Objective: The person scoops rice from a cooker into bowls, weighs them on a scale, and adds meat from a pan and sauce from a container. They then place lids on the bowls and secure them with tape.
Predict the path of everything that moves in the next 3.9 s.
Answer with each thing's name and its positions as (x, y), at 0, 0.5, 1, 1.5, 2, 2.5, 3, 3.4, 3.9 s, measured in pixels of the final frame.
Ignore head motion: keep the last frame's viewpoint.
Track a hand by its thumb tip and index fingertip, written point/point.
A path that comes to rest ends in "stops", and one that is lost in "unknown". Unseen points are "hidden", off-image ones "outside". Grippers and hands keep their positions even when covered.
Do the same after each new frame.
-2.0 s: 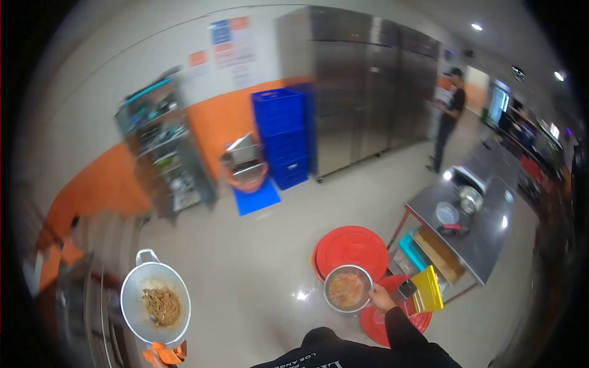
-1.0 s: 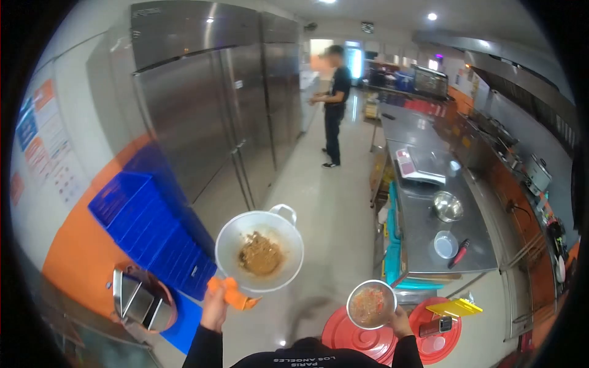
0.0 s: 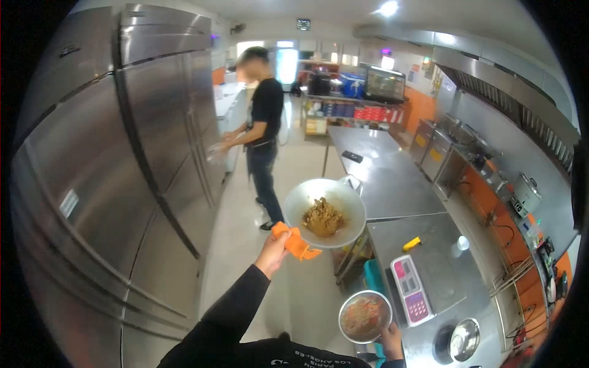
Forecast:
silver wok with meat: (324, 213) (337, 140) (328, 113) (321, 103) (299, 87) (281, 78) (271, 76) (278, 73) (290, 71)
orange cloth: (295, 242) (322, 155) (316, 122) (309, 107) (288, 92) (274, 82) (265, 79) (270, 74) (283, 72)
steel bowl of sauce: (365, 316) (380, 195) (359, 138) (352, 106) (319, 87) (304, 83) (286, 76) (292, 72) (302, 71)
left hand: (291, 232)/(293, 228) (318, 146)/(318, 147) (314, 117)/(314, 118) (307, 103)/(307, 105) (287, 88)/(288, 90) (272, 80)/(273, 82) (263, 77)/(264, 78) (269, 72)/(271, 73) (282, 70)/(283, 71)
right hand: (384, 328)/(382, 324) (394, 229)/(394, 227) (374, 167)/(375, 167) (364, 127)/(366, 132) (330, 100)/(331, 102) (314, 93)/(313, 93) (293, 86)/(293, 87) (297, 82)/(297, 83) (307, 79)/(308, 80)

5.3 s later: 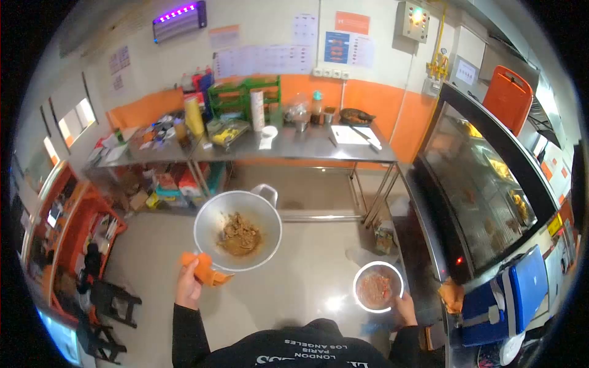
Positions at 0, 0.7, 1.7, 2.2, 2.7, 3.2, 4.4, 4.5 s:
silver wok with meat: (237, 230) (302, 127) (347, 132) stops
orange cloth: (205, 270) (284, 129) (331, 126) (336, 130) (337, 132) (345, 139) (379, 151) (379, 151)
steel bowl of sauce: (378, 287) (344, 157) (318, 139) stops
left hand: (195, 261)/(199, 254) (278, 124)/(280, 124) (330, 120)/(332, 122) (334, 122)/(335, 125) (336, 126)/(331, 127) (341, 134)/(341, 137) (323, 195)/(316, 198) (316, 200)/(309, 201)
right hand: (397, 298)/(394, 293) (352, 167)/(351, 168) (378, 145)/(381, 141) (375, 144)/(378, 141) (377, 142)/(380, 140) (377, 140)/(379, 139) (346, 231)/(337, 236) (343, 236)/(333, 239)

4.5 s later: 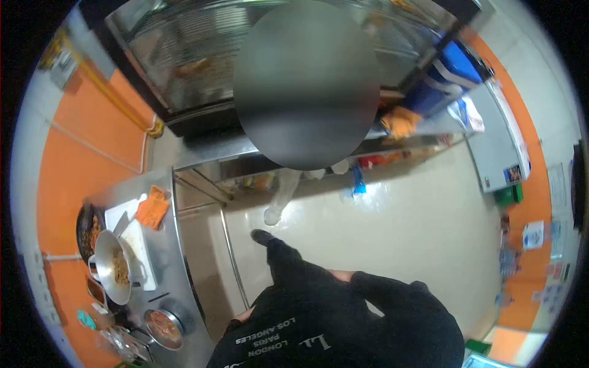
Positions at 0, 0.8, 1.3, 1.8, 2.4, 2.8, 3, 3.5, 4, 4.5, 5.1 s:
blue and white paper bowl: hidden hidden hidden (353, 176) (357, 183) (368, 186) (370, 194) (413, 180) (468, 160) (477, 114) (494, 118)
blue and white paper bowl: hidden hidden hidden hidden (352, 181) (365, 184) (369, 193) (420, 182) (474, 168) (446, 110) (446, 110)
stack of paper bowls: (340, 167) (340, 167) (341, 165) (351, 171) (335, 164) (353, 162) (362, 160) (362, 160) hidden hidden hidden
left hand: (259, 309)/(254, 310) (348, 218)/(346, 213) (338, 175)/(347, 160) (349, 182)/(356, 164) (336, 172)/(335, 158) (352, 174)/(351, 162) (367, 178)/(367, 186) (435, 198)/(433, 207) (466, 145)/(467, 156) (472, 99)/(473, 106) (493, 116)/(489, 111)
right hand: (322, 272)/(321, 280) (396, 203)/(394, 204) (353, 185)/(350, 186) (355, 172)/(349, 168) (363, 175)/(355, 176) (375, 180)/(367, 180) (380, 189)/(373, 188) (452, 218)/(448, 216) (479, 177)/(477, 174) (476, 101)/(476, 96) (500, 73)/(495, 64)

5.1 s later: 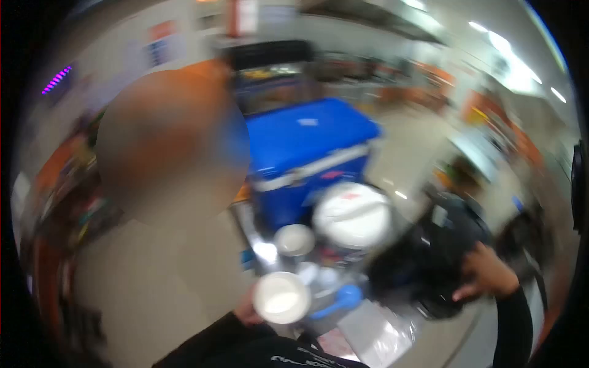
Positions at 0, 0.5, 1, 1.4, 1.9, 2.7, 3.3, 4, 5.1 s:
blue and white paper bowl: (281, 297) (287, 348) outside outside outside outside outside outside (378, 364)
black rice cooker lid: (456, 244) (474, 219) (487, 197) (495, 181) (487, 164) (492, 166) stops
pale blue plastic scoop cup: (324, 281) (324, 281) (324, 281) (324, 281) (324, 281) (324, 281) (322, 278) (468, 255) (436, 297)

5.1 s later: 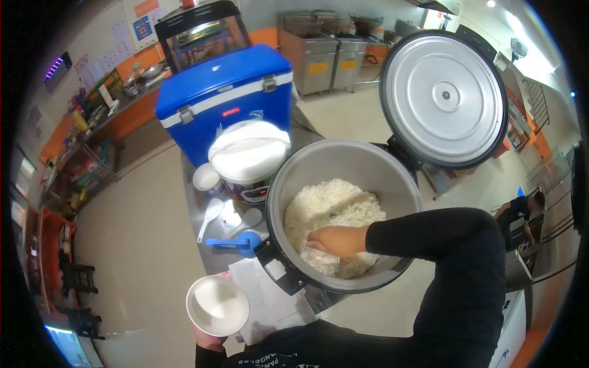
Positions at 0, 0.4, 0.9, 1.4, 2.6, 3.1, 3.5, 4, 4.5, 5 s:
blue and white paper bowl: (217, 305) (236, 277) (328, 225) (287, 262) (176, 311) (177, 308) (236, 296) (258, 291) stops
blue and white paper bowl: (208, 178) (208, 178) (208, 178) (208, 178) (208, 178) (208, 178) (208, 178) (208, 178) (208, 177) (180, 259)
pale blue plastic scoop cup: (319, 257) (348, 208) (359, 209) (274, 276) (145, 314) (173, 312) (252, 327) (387, 309) (360, 209) (361, 203)
left hand: (198, 299)/(215, 285) (188, 270)/(225, 250) (284, 217)/(335, 202) (246, 250)/(298, 230) (156, 309)/(177, 288) (160, 308)/(181, 294) (216, 285)/(233, 281) (212, 238)/(209, 234) (203, 186)/(200, 189) (153, 250)/(168, 246)
right hand: (310, 245)/(318, 246) (352, 186)/(343, 189) (359, 232)/(353, 182) (300, 306)/(256, 299) (167, 332)/(135, 311) (181, 327)/(165, 308) (258, 342)/(263, 308) (411, 321)/(405, 286) (353, 209)/(355, 203) (330, 223)/(334, 219)

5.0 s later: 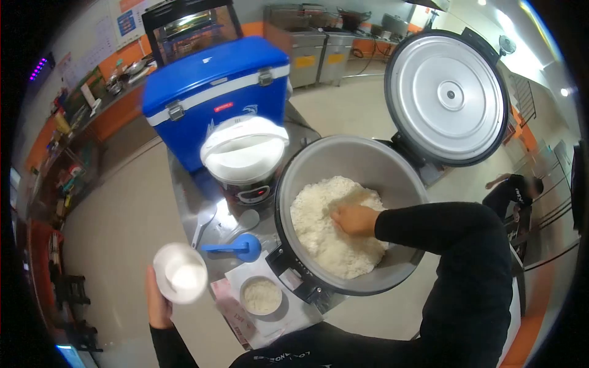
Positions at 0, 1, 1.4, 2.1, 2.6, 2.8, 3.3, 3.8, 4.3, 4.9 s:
blue and white paper bowl: (180, 273) (372, 228) (379, 234) (341, 268) (261, 259) (212, 267) (206, 287) (291, 286) (298, 298) (191, 329)
pale blue plastic scoop cup: (376, 204) (396, 183) (446, 217) (354, 257) (354, 199) (346, 210) (338, 238) (386, 221) (301, 321) (208, 365)
left hand: (149, 265)/(165, 258) (343, 219)/(349, 206) (341, 229)/(359, 215) (295, 280)/(296, 240) (218, 281)/(229, 243) (171, 289)/(192, 256) (167, 310)/(184, 277) (238, 295)/(269, 263) (248, 300)/(282, 270) (160, 324)/(188, 305)
right hand: (336, 223)/(338, 218) (419, 176)/(410, 145) (449, 242)/(449, 201) (364, 283)/(347, 259) (370, 194)/(349, 163) (339, 192)/(337, 189) (328, 226)/(325, 227) (403, 199)/(378, 174) (331, 325)/(294, 303) outside/(207, 339)

